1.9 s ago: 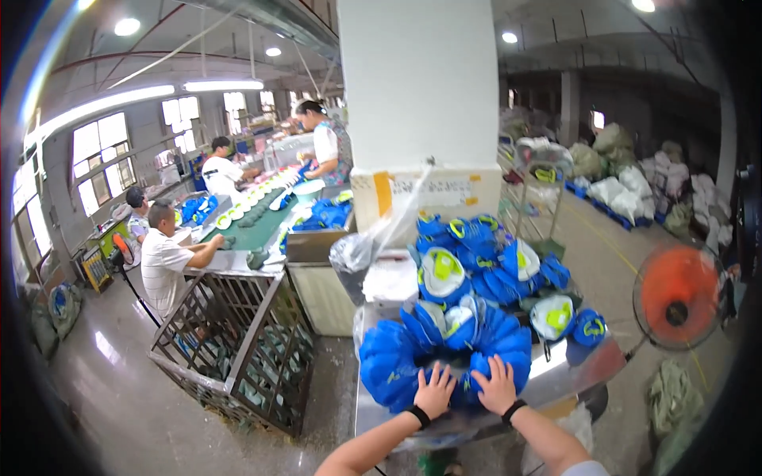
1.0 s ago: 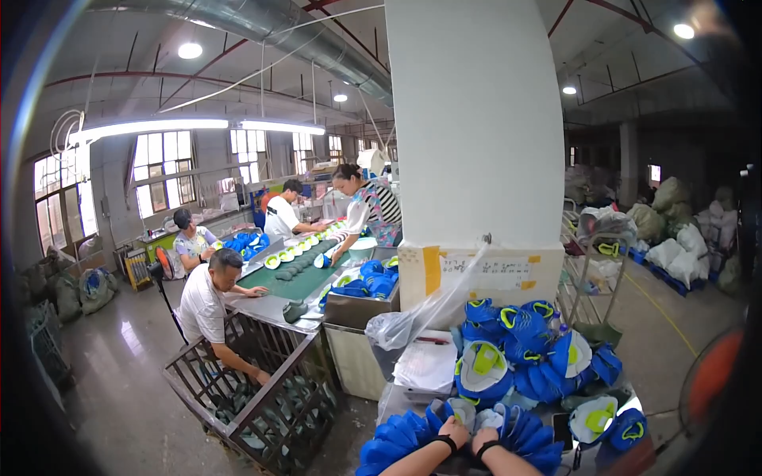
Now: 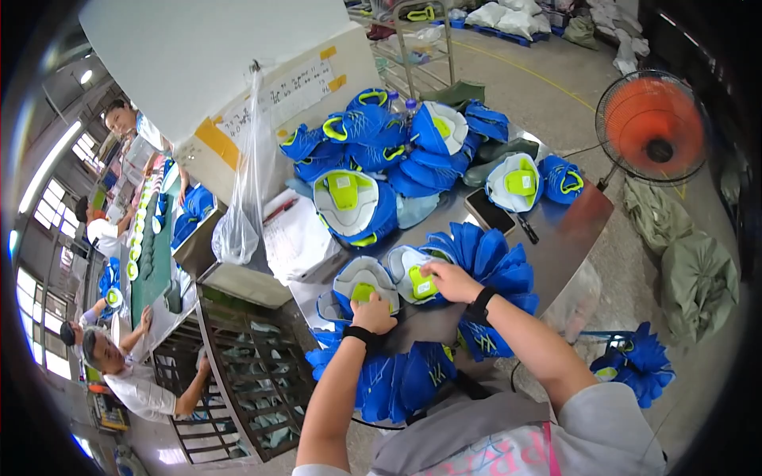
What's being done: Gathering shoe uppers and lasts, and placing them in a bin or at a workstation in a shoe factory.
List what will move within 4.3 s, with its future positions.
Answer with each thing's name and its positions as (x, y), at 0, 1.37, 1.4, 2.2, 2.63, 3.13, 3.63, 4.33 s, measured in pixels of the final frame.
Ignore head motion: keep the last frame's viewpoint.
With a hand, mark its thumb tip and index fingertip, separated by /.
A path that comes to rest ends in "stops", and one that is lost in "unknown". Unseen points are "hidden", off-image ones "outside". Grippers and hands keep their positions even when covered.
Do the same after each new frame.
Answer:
stack of blue shoe uppers: (375, 375) (372, 350) (373, 352) (365, 342) (361, 324) (354, 320) (388, 357) (380, 376)
stack of blue shoe uppers: (491, 271) (478, 278) (477, 276) (481, 288) (460, 277) (470, 245) (495, 285) (491, 303)
left hand: (391, 318)/(387, 310) (401, 310)/(396, 301) (406, 309)/(400, 296) (421, 300)/(423, 300) (423, 270)/(421, 270) (393, 262)/(396, 264) (366, 273)/(364, 272) (395, 311)/(386, 298)
right hand: (435, 279)/(423, 272) (419, 286)/(421, 282) (418, 288)/(420, 284) (418, 292)/(430, 297) (397, 300)/(393, 291) (436, 264)/(440, 258) (465, 191)/(462, 202) (423, 245)/(416, 231)

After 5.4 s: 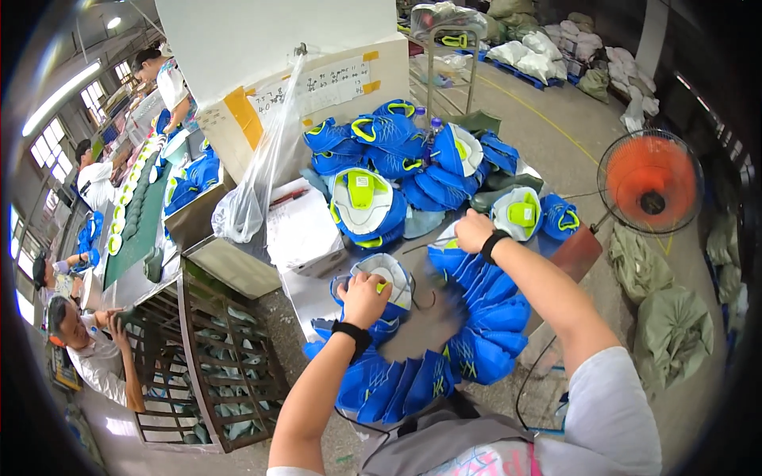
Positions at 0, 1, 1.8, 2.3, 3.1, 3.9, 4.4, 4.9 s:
stack of blue shoe uppers: (369, 369) (350, 349) (350, 349) (334, 349) (342, 331) (339, 325) stops
stack of blue shoe uppers: (491, 307) (479, 255) (492, 283) (487, 295) (492, 287) stops
thin dark cord: (419, 248) (473, 203) hidden hidden hidden (382, 336) (414, 364) hidden
left hand: (391, 288)/(384, 285) (490, 262)/(474, 227) (474, 365)/(475, 333) (399, 401)/(404, 383) (362, 381)/(311, 358) (342, 382)/(297, 338) (333, 374)/(298, 326) (319, 370)/(302, 327)
right hand: (463, 237)/(465, 237) (474, 181)/(477, 175) (510, 353)/(496, 327) (446, 372)/(442, 346) (505, 382)/(499, 383) (397, 330)/(401, 317) (432, 384)/(432, 375) (358, 322)/(361, 306)

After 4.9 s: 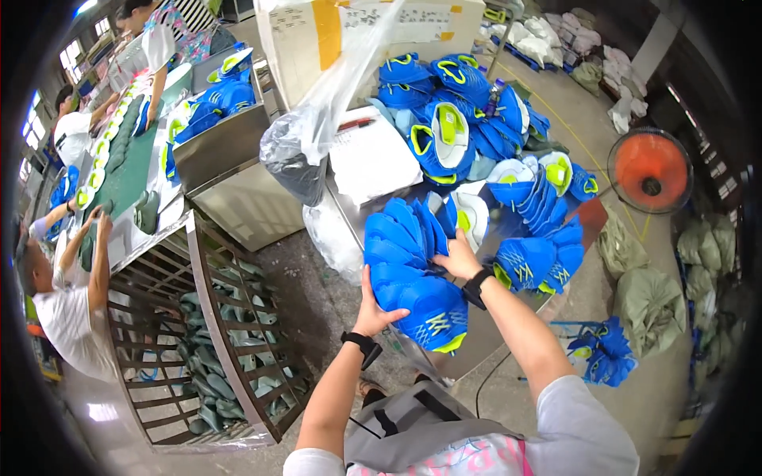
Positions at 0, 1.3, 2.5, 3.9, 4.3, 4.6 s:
stack of blue shoe uppers: (407, 262) (125, 106) (218, 102) stops
stack of blue shoe uppers: (545, 232) hidden hidden (573, 252) (521, 406) outside
thin dark cord: hidden hidden hidden hidden (664, 360) outside
left hand: (407, 314)/(369, 270) (143, 142)/(95, 137) (219, 150)/(220, 137) (524, 182)/(523, 195) (395, 268)/(409, 269) (244, 471)/(231, 456)
right hand: (435, 260)/(435, 245) (144, 83)/(137, 70) (174, 254)/(164, 248) (572, 322)/(569, 323) (658, 391)/(654, 382) (621, 423)/(620, 414)

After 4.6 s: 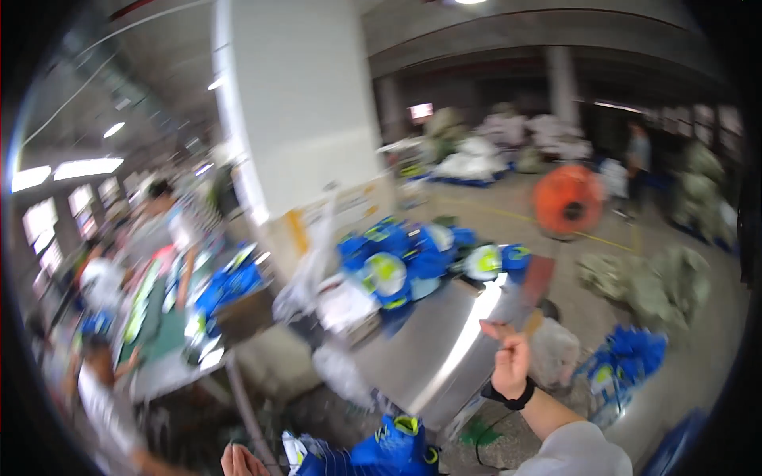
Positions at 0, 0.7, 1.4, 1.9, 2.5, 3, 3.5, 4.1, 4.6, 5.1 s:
stack of blue shoe uppers: (375, 455) hidden hidden hidden hidden hidden hidden hidden (70, 311) (90, 335)
thin dark cord: (487, 417) hidden hidden hidden hidden hidden hidden (66, 379) (64, 331) (57, 351)

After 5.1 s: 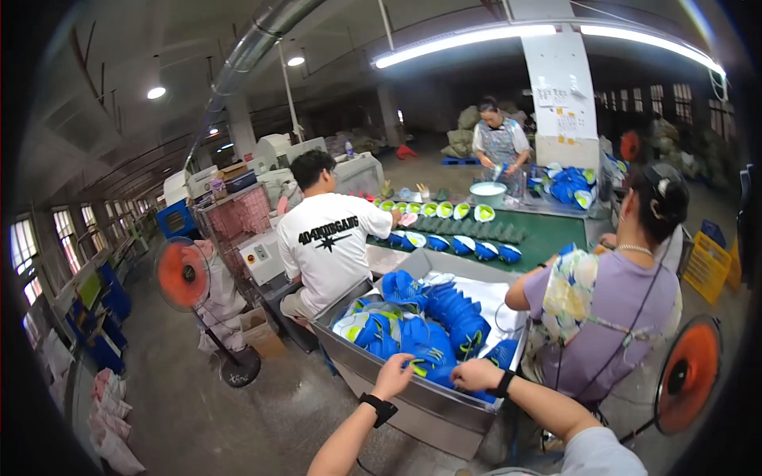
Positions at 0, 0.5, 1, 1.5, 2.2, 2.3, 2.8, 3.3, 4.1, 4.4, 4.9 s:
thin dark cord: (513, 405) outside hidden hidden hidden hidden hidden hidden hidden hidden hidden
left hand: (411, 370)/(416, 362) outside outside unknown
right hand: (457, 389)/(454, 385) outside unknown

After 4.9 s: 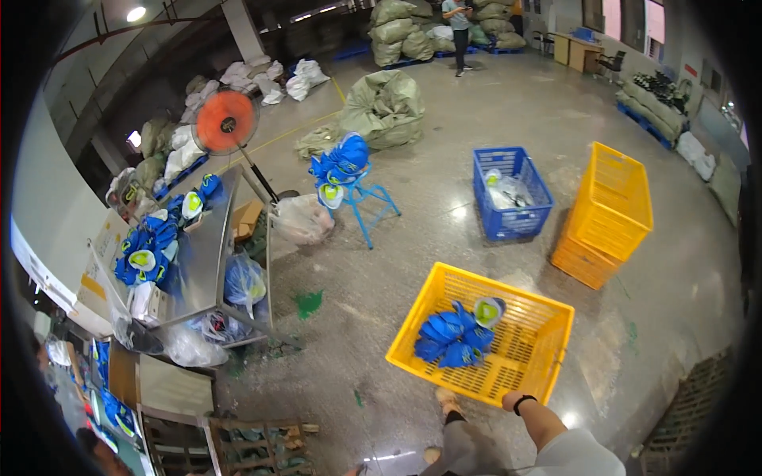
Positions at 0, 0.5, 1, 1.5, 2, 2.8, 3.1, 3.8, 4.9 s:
tied bundle of blue shoe uppers: (456, 336) (458, 330) (452, 343) (403, 281) (196, 188) (182, 264) (192, 273) (181, 262) (185, 261)
left hand: (370, 471)/(368, 465) (334, 451)/(327, 447) (322, 415)/(315, 410) (357, 407)/(349, 403) (267, 359)/(263, 353) (207, 300)/(194, 311) (170, 311)/(159, 307) (192, 304)/(182, 290) (182, 297)/(180, 287)
right hand: (510, 403)/(511, 404) (501, 335)/(503, 332) (476, 360)/(479, 362) (368, 252)/(371, 256) (201, 173)/(196, 173) (210, 264)/(205, 265) (220, 275)/(213, 270) (209, 261)/(205, 259) (203, 263)/(188, 266)

